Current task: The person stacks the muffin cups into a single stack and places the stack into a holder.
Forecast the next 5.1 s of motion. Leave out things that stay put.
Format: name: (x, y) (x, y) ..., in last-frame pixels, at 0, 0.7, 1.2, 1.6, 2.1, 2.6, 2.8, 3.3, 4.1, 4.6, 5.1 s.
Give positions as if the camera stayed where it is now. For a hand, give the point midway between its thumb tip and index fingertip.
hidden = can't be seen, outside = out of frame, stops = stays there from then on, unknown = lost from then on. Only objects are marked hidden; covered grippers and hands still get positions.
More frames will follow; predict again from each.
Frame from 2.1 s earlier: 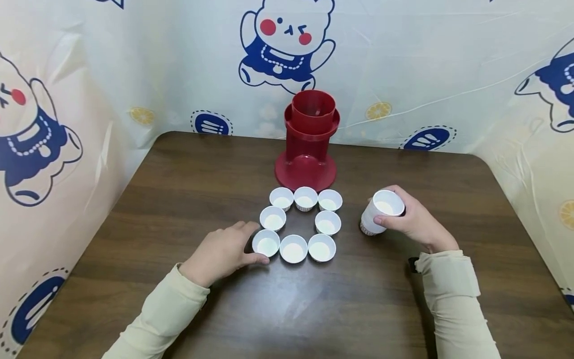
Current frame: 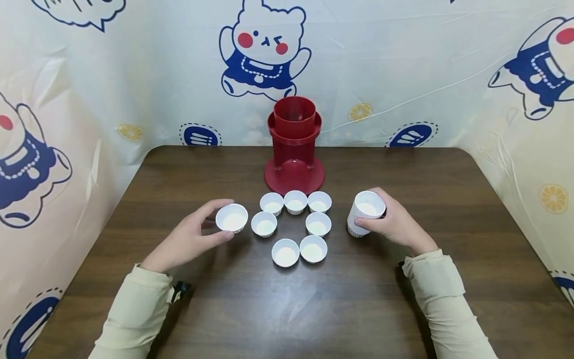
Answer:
white muffin cup: (231, 218) (254, 200) (280, 196) (297, 191) (327, 187) (345, 189) (350, 191) (363, 194) (371, 202) stops
left hand: (225, 219) (247, 198) (274, 194) (291, 190) (319, 186) (338, 187) (343, 189) (356, 193) (365, 201) (363, 203) (351, 203)

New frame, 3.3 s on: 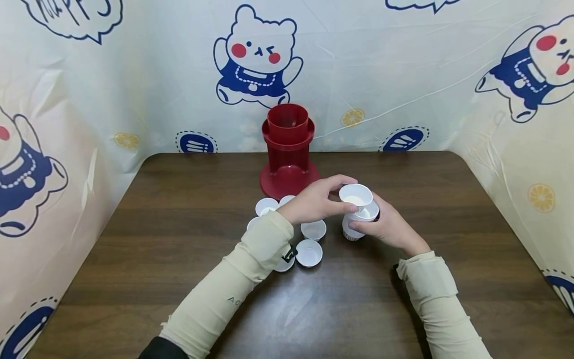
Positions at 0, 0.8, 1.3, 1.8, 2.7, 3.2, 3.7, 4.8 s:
white muffin cup: (356, 197) (364, 205) (364, 209) stops
left hand: (349, 196) (358, 204) (356, 206) (345, 206) (246, 227) (245, 234) (247, 240) (247, 233)

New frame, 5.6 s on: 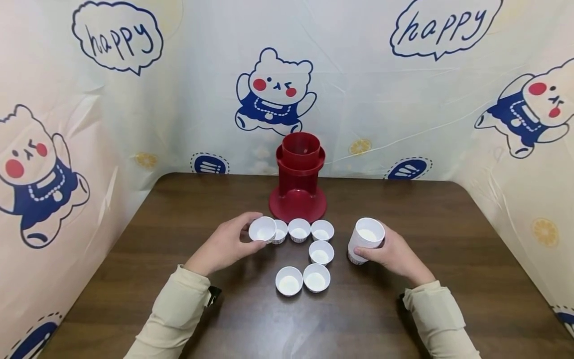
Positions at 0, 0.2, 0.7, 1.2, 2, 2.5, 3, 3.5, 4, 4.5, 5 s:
white muffin cup: (262, 230) (268, 229) (292, 221) (325, 220) (354, 216) (367, 218) (375, 225) (372, 232) (371, 231) (371, 231) (368, 224)
left hand: (255, 231) (262, 228) (286, 220) (318, 219) (347, 215) (359, 216) (368, 224) (362, 230) (328, 215) (291, 214) (277, 215)

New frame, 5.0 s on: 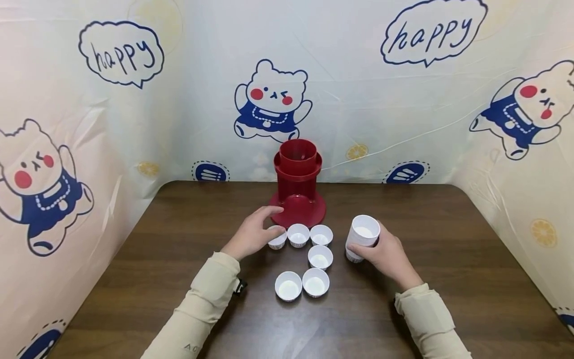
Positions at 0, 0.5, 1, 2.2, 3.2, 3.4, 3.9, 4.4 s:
white muffin cup: (277, 239) (277, 239) (275, 236) (313, 216) (358, 217) (360, 218) (367, 217) (373, 223)
left hand: (275, 220) (271, 232) (271, 234) (308, 214) (350, 216) (353, 216) (361, 216) (365, 221)

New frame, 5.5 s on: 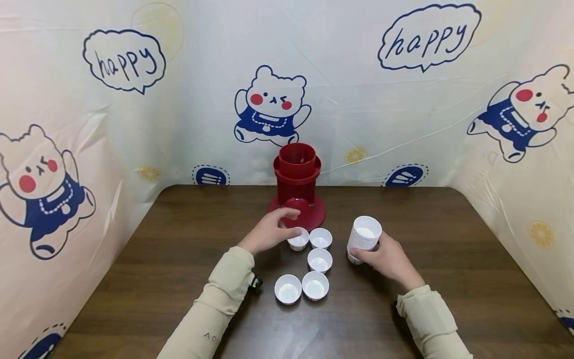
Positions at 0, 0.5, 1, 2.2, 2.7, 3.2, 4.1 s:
white muffin cup: (298, 239) (298, 239) (296, 240) (302, 220) (324, 213) (349, 215) (368, 220)
left hand: (293, 223) (287, 237) (290, 241) (298, 218) (321, 212) (344, 212) (363, 217)

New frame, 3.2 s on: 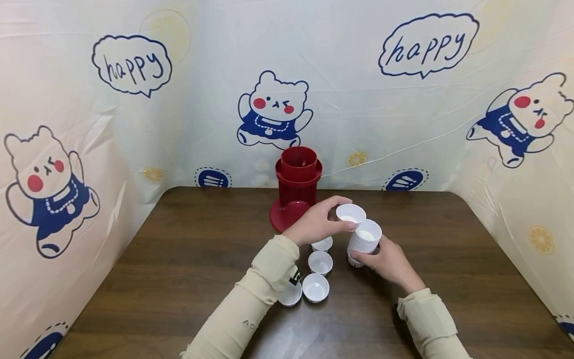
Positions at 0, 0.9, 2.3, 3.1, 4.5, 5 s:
white muffin cup: (351, 215) (369, 221) (367, 229) stops
white muffin cup: (291, 293) (291, 293) (291, 293) (291, 293) (286, 270) (290, 248)
left hand: (345, 214) (364, 219) (353, 230) (289, 272) (284, 268) (289, 246)

